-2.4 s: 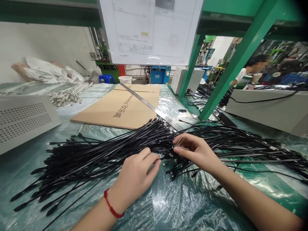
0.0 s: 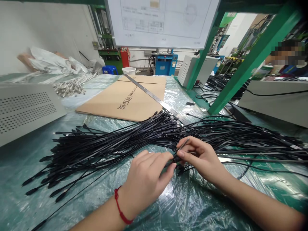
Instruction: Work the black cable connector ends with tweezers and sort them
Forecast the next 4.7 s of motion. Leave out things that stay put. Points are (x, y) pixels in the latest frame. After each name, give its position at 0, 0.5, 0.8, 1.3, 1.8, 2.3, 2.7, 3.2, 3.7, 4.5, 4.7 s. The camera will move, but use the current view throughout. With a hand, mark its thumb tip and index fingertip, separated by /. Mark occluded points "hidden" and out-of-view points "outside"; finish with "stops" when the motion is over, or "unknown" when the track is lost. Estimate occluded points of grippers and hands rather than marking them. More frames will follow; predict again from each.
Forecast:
small metal clipper tool: (182, 148) (187, 165) (184, 167) (184, 168) (184, 152) (189, 165) (186, 149) (242, 110) outside (195, 133) (190, 144)
black cable with connectors: (176, 158) (174, 159) (172, 161) (172, 161) (174, 160) (174, 159) (175, 159) (239, 107) (290, 123) hidden hidden
black cable with connectors: hidden hidden hidden hidden hidden hidden hidden hidden (166, 146) (172, 157) (180, 163)
left hand: (172, 165)/(174, 161) (168, 162)/(173, 160) (166, 162)/(173, 163) (166, 163)/(172, 165) (171, 164)/(173, 160) (172, 165)/(175, 160) (171, 164)/(175, 159) (148, 145)/(152, 143) (160, 151)/(166, 146) (164, 154)/(167, 157) (170, 165)/(174, 163)
right hand: (177, 151)/(178, 148) (178, 167)/(179, 160) (176, 169)/(175, 162) (176, 169)/(174, 166) (176, 156)/(177, 151) (182, 165)/(182, 159) (179, 154)/(180, 149) (247, 100)/(244, 104) outside (190, 138)/(188, 135) (185, 153)/(184, 143)

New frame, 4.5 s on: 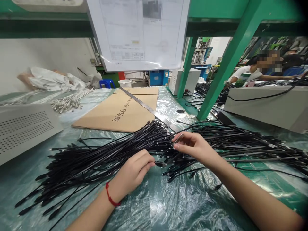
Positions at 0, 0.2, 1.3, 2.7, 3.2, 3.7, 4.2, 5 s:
small metal clipper tool: (178, 141) (172, 151) (170, 174) (169, 153) (165, 153) (172, 161) (169, 173) (167, 175)
black cable with connectors: (159, 164) (165, 169) (163, 172) (162, 162) (160, 163) (161, 165) (161, 168) (161, 168)
left hand: (152, 162)/(155, 165) (157, 172)/(160, 170) (158, 174)/(158, 179) (153, 168)/(159, 163) (155, 167)/(157, 163) (158, 170)/(158, 165) (157, 171)/(160, 168) (157, 169)/(160, 170)
right hand: (173, 146)/(173, 142) (169, 159)/(168, 151) (167, 175)/(164, 170) (165, 161)/(166, 155) (163, 160)/(163, 154) (166, 164)/(167, 156) (167, 171)/(163, 166) (166, 172)/(162, 169)

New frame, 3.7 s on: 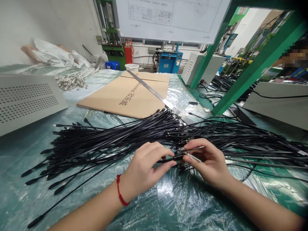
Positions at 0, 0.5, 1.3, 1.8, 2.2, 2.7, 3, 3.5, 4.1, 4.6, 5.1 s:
small metal clipper tool: (191, 154) (191, 168) (186, 169) (186, 169) (187, 169) (183, 143) (189, 151) (186, 169) (185, 168) (191, 159) (187, 146)
left hand: (175, 162)/(175, 157) (172, 163)/(176, 161) (172, 160)/(175, 162) (173, 161)/(175, 163) (173, 161)/(175, 163) (171, 158)/(177, 155) (171, 161)/(175, 158) (172, 160)/(175, 160) (172, 160)/(176, 160) (172, 161)/(176, 159) (171, 159)/(175, 154)
right hand: (184, 157)/(186, 148) (185, 165)/(185, 159) (182, 165)/(181, 162) (181, 166)/(180, 162) (182, 167)/(180, 163) (179, 146)/(179, 144) (183, 156)/(185, 149) (181, 166)/(179, 159) (181, 165)/(178, 160) (182, 157)/(184, 152) (180, 150)/(183, 144)

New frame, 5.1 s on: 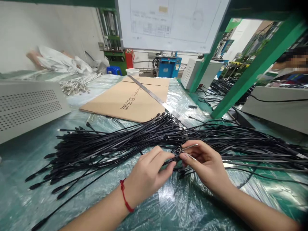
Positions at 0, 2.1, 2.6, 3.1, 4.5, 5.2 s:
small metal clipper tool: (187, 150) outside (278, 110) (194, 172) (192, 172) (188, 173)
black cable with connectors: (177, 158) outside hidden hidden hidden hidden
black cable with connectors: hidden (165, 146) (162, 150) (175, 180) (178, 165) (177, 167)
left hand: (172, 163)/(175, 158) (161, 150)/(167, 148) (157, 148)/(160, 152) (171, 161)/(164, 165) (173, 168)/(174, 171) (174, 168)/(172, 174)
right hand: (180, 154)/(183, 148) outside (260, 109)/(274, 107) (196, 186)/(188, 178) (184, 173)/(183, 165) (182, 172)/(180, 169)

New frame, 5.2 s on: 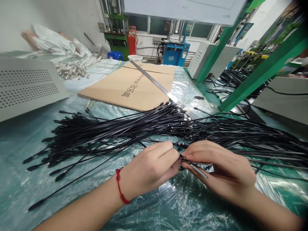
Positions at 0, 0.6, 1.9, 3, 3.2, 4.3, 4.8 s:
small metal clipper tool: (194, 166) (198, 149) (193, 164) (194, 166) (200, 158) (230, 116) (299, 98)
black cable with connectors: (181, 158) (183, 152) (180, 154) (180, 153) (182, 152) (220, 127) (287, 92)
left hand: (178, 159)/(175, 165) (176, 158)/(180, 155) (176, 156)/(178, 157) (175, 158)/(179, 157) (176, 158)/(180, 155) unknown
right hand: (187, 164)/(186, 160) (188, 153)/(189, 145) (185, 160)/(185, 156) (186, 162)/(186, 160) (186, 157)/(189, 151) (234, 119)/(213, 118) outside/(297, 85)

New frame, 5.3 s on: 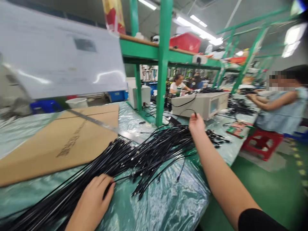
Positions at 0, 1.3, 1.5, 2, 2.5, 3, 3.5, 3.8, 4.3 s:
small metal clipper tool: hidden (129, 171) (130, 169) (132, 180) (131, 191) (132, 191) (131, 190) (133, 173) (137, 176)
black cable with connectors: (118, 181) (128, 188) (127, 190) (127, 193) (122, 192) (122, 193) (123, 193) (125, 191) (125, 190)
left hand: (113, 183)/(115, 183) (118, 191)/(117, 196) (117, 191)/(118, 197) (127, 194)/(126, 194) (120, 197)/(120, 200) (120, 198)/(120, 200) (120, 198)/(121, 201) (118, 197)/(118, 197) (121, 195)/(120, 189)

